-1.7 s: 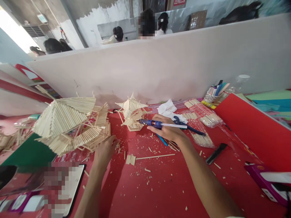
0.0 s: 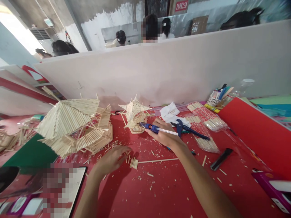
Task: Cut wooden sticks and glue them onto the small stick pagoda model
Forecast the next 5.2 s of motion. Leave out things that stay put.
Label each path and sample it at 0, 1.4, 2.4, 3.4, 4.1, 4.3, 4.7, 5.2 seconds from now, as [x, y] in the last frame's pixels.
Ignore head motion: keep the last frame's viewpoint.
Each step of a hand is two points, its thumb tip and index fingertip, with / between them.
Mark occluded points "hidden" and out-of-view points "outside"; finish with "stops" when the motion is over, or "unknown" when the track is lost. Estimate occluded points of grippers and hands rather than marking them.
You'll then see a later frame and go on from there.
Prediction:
blue hot glue gun: [153, 128] [154, 129] [155, 128] [162, 124] stops
short wooden stick: [129, 158] [132, 135] [132, 129] [136, 126] [136, 126] [136, 125] hidden hidden
left hand: [125, 155]/[131, 152] [127, 137]/[125, 144] [128, 130]/[131, 131] [133, 128]/[134, 132] [130, 130]/[135, 129] [130, 130]/[136, 128] [131, 129]/[136, 128] [129, 129]/[132, 126]
right hand: [146, 129]/[152, 131] [147, 130]/[154, 133] [148, 130]/[154, 133] [154, 126]/[161, 130] stops

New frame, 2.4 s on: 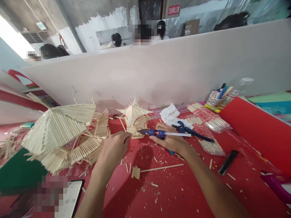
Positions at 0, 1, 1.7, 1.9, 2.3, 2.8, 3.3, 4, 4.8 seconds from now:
blue hot glue gun: [158, 133] [165, 129] [165, 129] [165, 129] [165, 129] [165, 129] [163, 131] [157, 133] [157, 132]
short wooden stick: [132, 135] [137, 131] [137, 131] [137, 131] hidden hidden hidden hidden hidden
left hand: [128, 137]/[132, 138] [133, 135]/[134, 138] [130, 137]/[136, 135] [130, 136]/[137, 134] [131, 136]/[137, 134] [129, 135]/[133, 132] [130, 136]/[134, 135] [129, 138]/[136, 135] [130, 138]/[136, 136]
right hand: [150, 136]/[157, 139] [157, 131]/[164, 135] [157, 131]/[164, 135] [157, 132]/[164, 135] [157, 132]/[163, 135] [157, 132]/[164, 135] [155, 133]/[162, 136] [150, 136]/[155, 137] [150, 134]/[155, 137]

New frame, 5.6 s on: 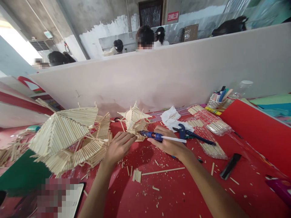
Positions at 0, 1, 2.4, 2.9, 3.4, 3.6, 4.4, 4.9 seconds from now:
short wooden stick: [128, 171] [128, 171] [128, 171] [128, 172] [128, 163] [129, 159] [129, 141] [129, 140]
left hand: [131, 141]/[137, 139] [130, 140]/[135, 136] [123, 168]/[124, 163] [125, 167]/[128, 165] [127, 162]/[129, 162] [128, 161]/[131, 160] [127, 143]/[127, 145] [127, 142]/[128, 143]

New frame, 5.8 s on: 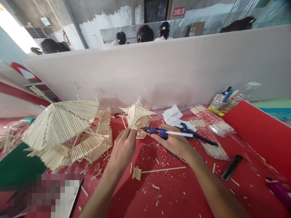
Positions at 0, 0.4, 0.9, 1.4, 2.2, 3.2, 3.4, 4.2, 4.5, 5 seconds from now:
left hand: [133, 135]/[136, 136] [135, 137]/[139, 138] [136, 139]/[140, 137] [136, 136]/[138, 136] [131, 138]/[140, 132] [133, 136]/[132, 138] [133, 140]/[130, 146] [130, 141]/[132, 143] [130, 137]/[133, 132] [132, 135]/[135, 129]

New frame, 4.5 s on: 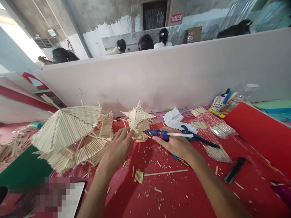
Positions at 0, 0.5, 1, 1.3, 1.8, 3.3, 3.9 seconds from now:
left hand: [132, 140]/[135, 135] [133, 138]/[136, 133] [134, 139]/[137, 133] [134, 139]/[137, 132] [133, 139]/[136, 132] [131, 167]/[135, 166] [134, 164]/[138, 166]

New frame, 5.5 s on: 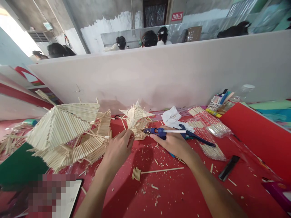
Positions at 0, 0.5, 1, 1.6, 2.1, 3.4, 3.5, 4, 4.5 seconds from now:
left hand: [132, 138]/[132, 140] [134, 136]/[134, 137] [134, 137]/[138, 136] [135, 138]/[138, 137] [134, 138]/[140, 133] [134, 138]/[140, 134] [134, 138]/[139, 134] [135, 137]/[137, 131] [136, 137]/[140, 133]
right hand: [152, 134]/[155, 137] [154, 132]/[159, 140] [155, 131]/[158, 139] [155, 131]/[160, 139] [156, 131]/[160, 138] [155, 131]/[161, 139] [155, 131]/[161, 139] [156, 131]/[162, 140] [155, 131]/[159, 139]

